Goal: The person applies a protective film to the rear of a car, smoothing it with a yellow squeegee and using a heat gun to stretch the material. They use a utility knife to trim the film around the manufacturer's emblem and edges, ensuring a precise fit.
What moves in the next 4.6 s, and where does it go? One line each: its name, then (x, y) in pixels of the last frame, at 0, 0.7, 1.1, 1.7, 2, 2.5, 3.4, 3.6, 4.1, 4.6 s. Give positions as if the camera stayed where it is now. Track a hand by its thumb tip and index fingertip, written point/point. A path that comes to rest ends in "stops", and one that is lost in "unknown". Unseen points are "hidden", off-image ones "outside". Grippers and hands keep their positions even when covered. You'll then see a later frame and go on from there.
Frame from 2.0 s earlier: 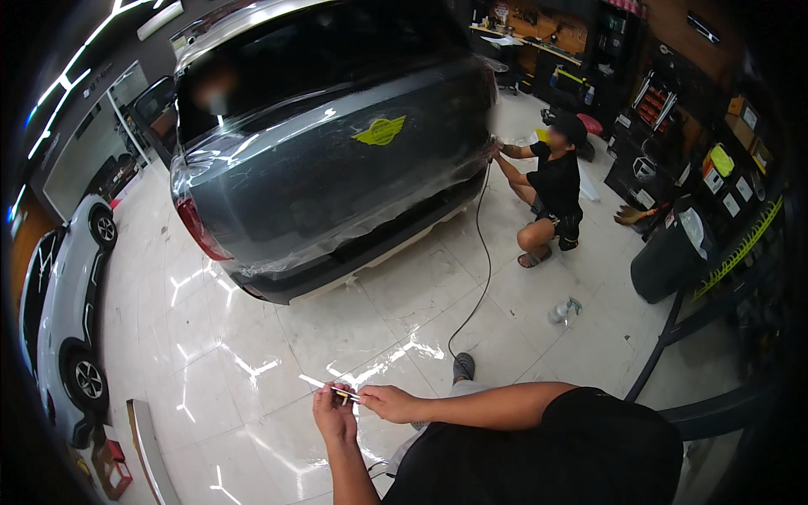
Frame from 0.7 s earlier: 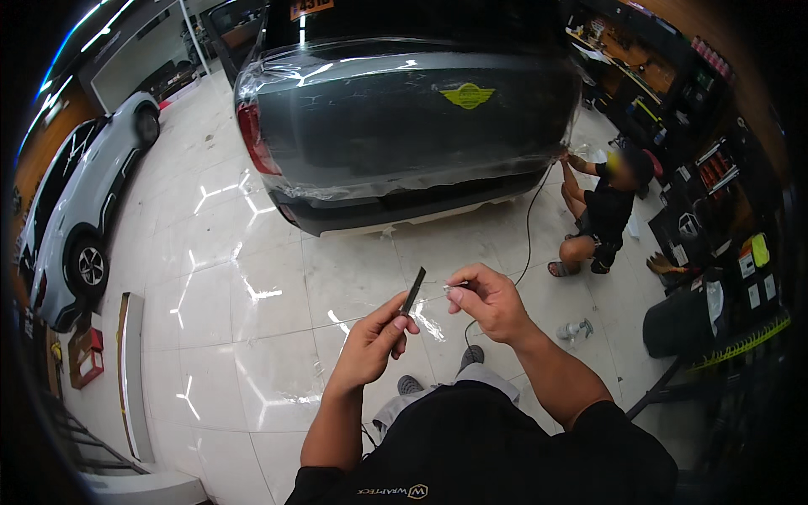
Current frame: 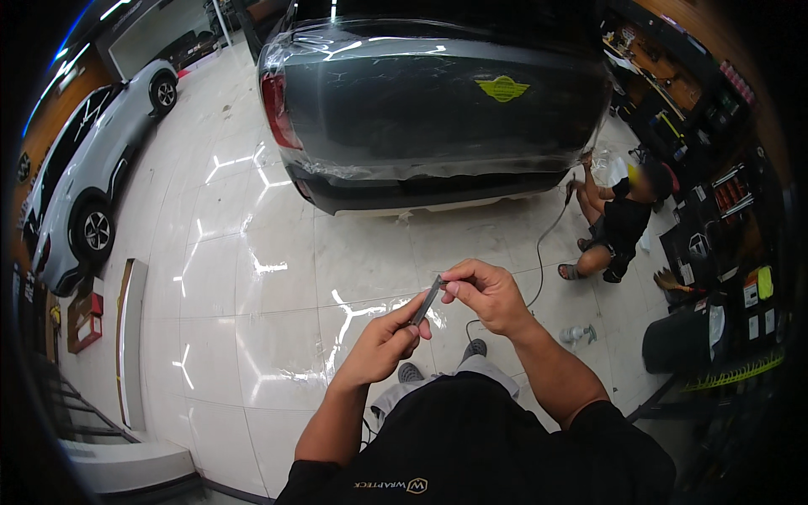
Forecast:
silver and black utility knife: (424, 306) (413, 311) (412, 303) (407, 298) (398, 303) (304, 342) (396, 270) (421, 255) (483, 228) (500, 206)
left hand: (415, 334)/(428, 292) (401, 334)/(420, 291) (410, 315)/(420, 285) (401, 313)/(411, 283) (389, 314)/(402, 293) (302, 337)/(303, 334) (386, 264)/(386, 261) (409, 249)/(407, 244) (472, 221)/(471, 218) (492, 201)/(495, 201)
right hand: (451, 288)/(443, 281) (438, 286)/(428, 282) (438, 280)/(430, 274) (433, 278)/(424, 273) (418, 276)/(410, 275) (452, 280)/(453, 275) (457, 279)/(455, 278) (468, 270)/(461, 265) (517, 246)/(505, 238) (518, 224)/(509, 210)

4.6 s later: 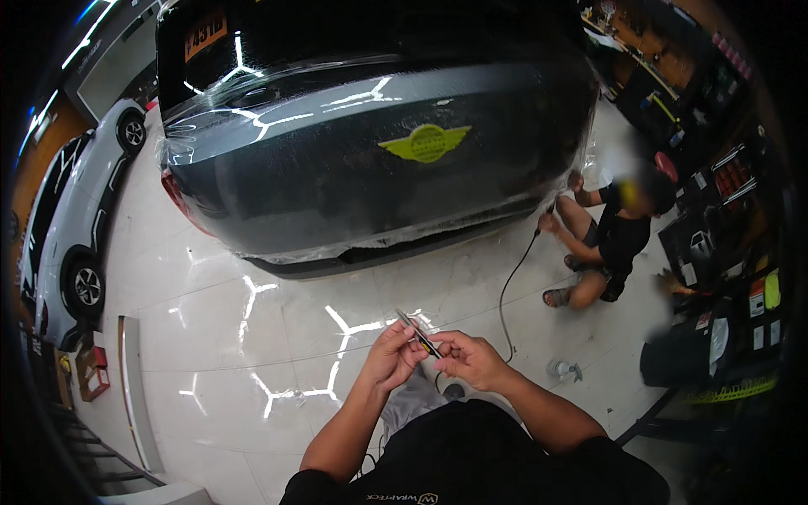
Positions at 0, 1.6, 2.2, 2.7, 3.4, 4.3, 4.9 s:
silver and black utility knife: (420, 336) (431, 147) (432, 145) (436, 144) (441, 141) (452, 126) (471, 126)
left hand: (411, 326)/(417, 324) (425, 182)/(413, 161) (431, 184)/(420, 162) (438, 183)/(428, 161) (440, 188)/(431, 166) (442, 211)/(434, 190) (443, 213)/(435, 191)
right hand: (440, 365)/(432, 342) (458, 154)/(438, 140) (458, 152)/(439, 139) (459, 151)/(440, 138) (462, 150)/(443, 134) (482, 123)/(460, 114) (494, 128)/(474, 118)

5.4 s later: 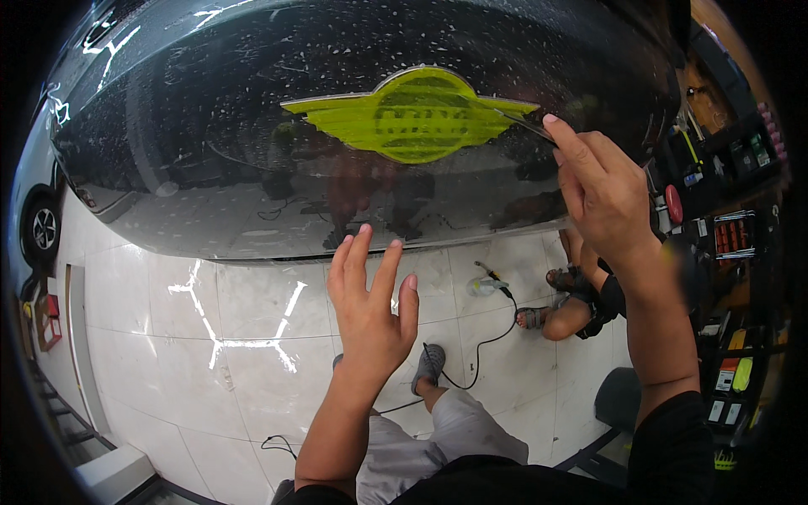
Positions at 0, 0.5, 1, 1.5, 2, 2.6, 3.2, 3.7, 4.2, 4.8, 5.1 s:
silver and black utility knife: (538, 131) (540, 148) (511, 166) (471, 200) (429, 207) (403, 202) (374, 201) (345, 201) (303, 184) (265, 133) (260, 106)
left hand: (405, 282)/(399, 244) (395, 303)/(391, 271) (366, 319)/(361, 290) (292, 303)/(295, 267) (150, 149)/(167, 90) (171, 93)/(184, 35) (179, 93)/(191, 34) (183, 99)/(194, 37) (181, 101)/(195, 38) (124, 77)/(164, 37) (122, 73)/(164, 35)
right hand: (568, 161)/(550, 119) (557, 177)/(549, 139) (516, 204)/(520, 165) (462, 235)/(482, 200) (410, 237)/(436, 210) (380, 221)/(394, 217) (348, 208)/(350, 219) (318, 198)/(316, 205) (294, 166)/(284, 179) (279, 119)/(262, 123) (281, 93)/(256, 89)

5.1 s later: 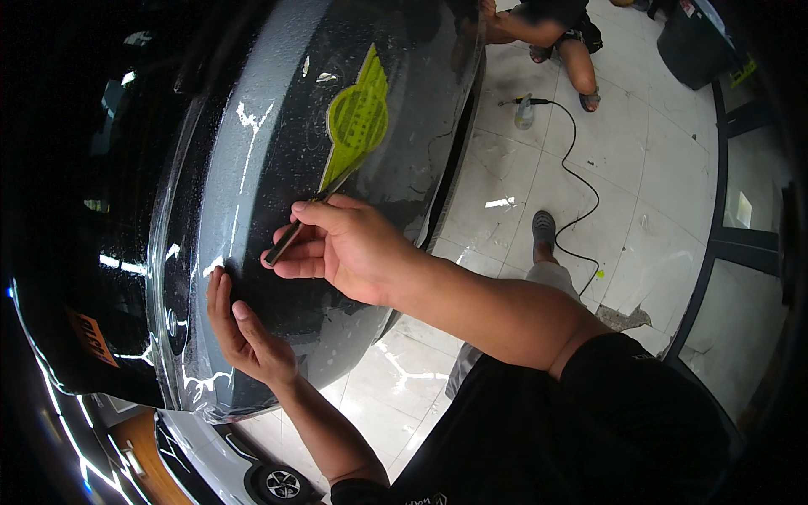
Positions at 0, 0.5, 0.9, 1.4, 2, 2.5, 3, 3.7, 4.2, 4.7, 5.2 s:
silver and black utility knife: (304, 217) (291, 211) (479, 202) (583, 150) (592, 110) (594, 116) (588, 130) (582, 123) (570, 136) (465, 205) (371, 207)
left hand: (234, 304)/(222, 273) (236, 304)/(222, 275) (375, 191)/(358, 165) (375, 121)/(352, 124) (366, 134)/(362, 142) (373, 109)/(354, 130) (355, 142)/(354, 150) (395, 161)/(392, 161) (355, 166)/(338, 129) (348, 148)/(350, 150) (353, 131)/(337, 129)
right hand: (303, 203)/(293, 216) (282, 199)/(267, 218) (460, 224)/(452, 225) (586, 165)/(581, 162) (597, 122)/(593, 120) (598, 128)/(593, 126) (593, 143)/(589, 140) (589, 138)/(582, 134) (577, 146)/(567, 141) (482, 218)/(461, 194) (378, 227)/(373, 208)

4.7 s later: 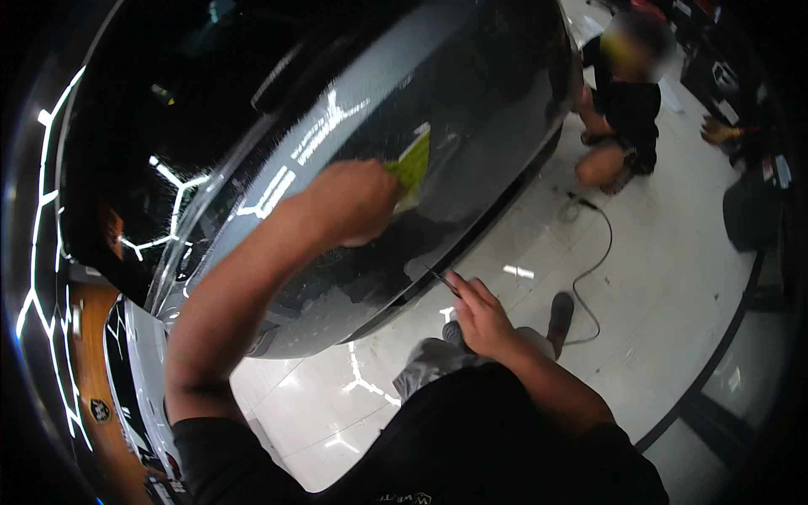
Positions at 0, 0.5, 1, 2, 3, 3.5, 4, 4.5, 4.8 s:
silver and black utility knife: (451, 287) (377, 252) (372, 246) (392, 240) (370, 249) (382, 247) (366, 250) stops
left hand: (374, 206)/(376, 205) (386, 190)/(375, 180) (389, 188)/(376, 181) (389, 185)/(380, 181) (391, 186)/(382, 185) (390, 187)/(380, 186) stops
right hand: (459, 304)/(453, 276) (374, 270)/(378, 253) (369, 266)/(371, 249) (395, 256)/(395, 239) (369, 264)/(373, 247) (384, 262)/(386, 242) (366, 267)/(369, 248) stops

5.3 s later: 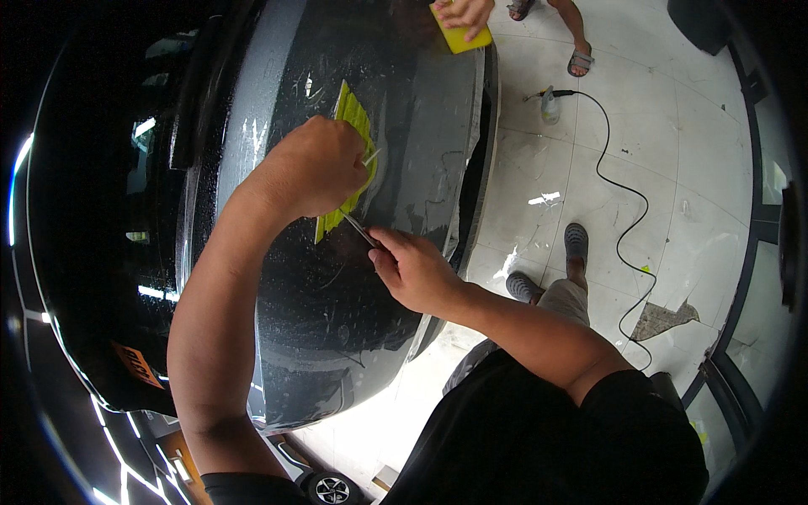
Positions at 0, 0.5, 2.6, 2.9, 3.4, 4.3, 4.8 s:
silver and black utility knife: (365, 235) (381, 224) (373, 215) (373, 209) (384, 198) (556, 204) hidden
left hand: (351, 162)/(338, 174) (347, 161)/(342, 169) (346, 169)/(339, 178) (348, 169)/(340, 181) (353, 162)/(343, 178) (460, 258)/(448, 233) (252, 210)/(209, 209)
right hand: (375, 254)/(371, 235) (392, 237)/(384, 218) (394, 232)/(378, 208) (401, 229)/(386, 203) (410, 213)/(397, 189) (573, 219)/(572, 220) (680, 270)/(672, 250)

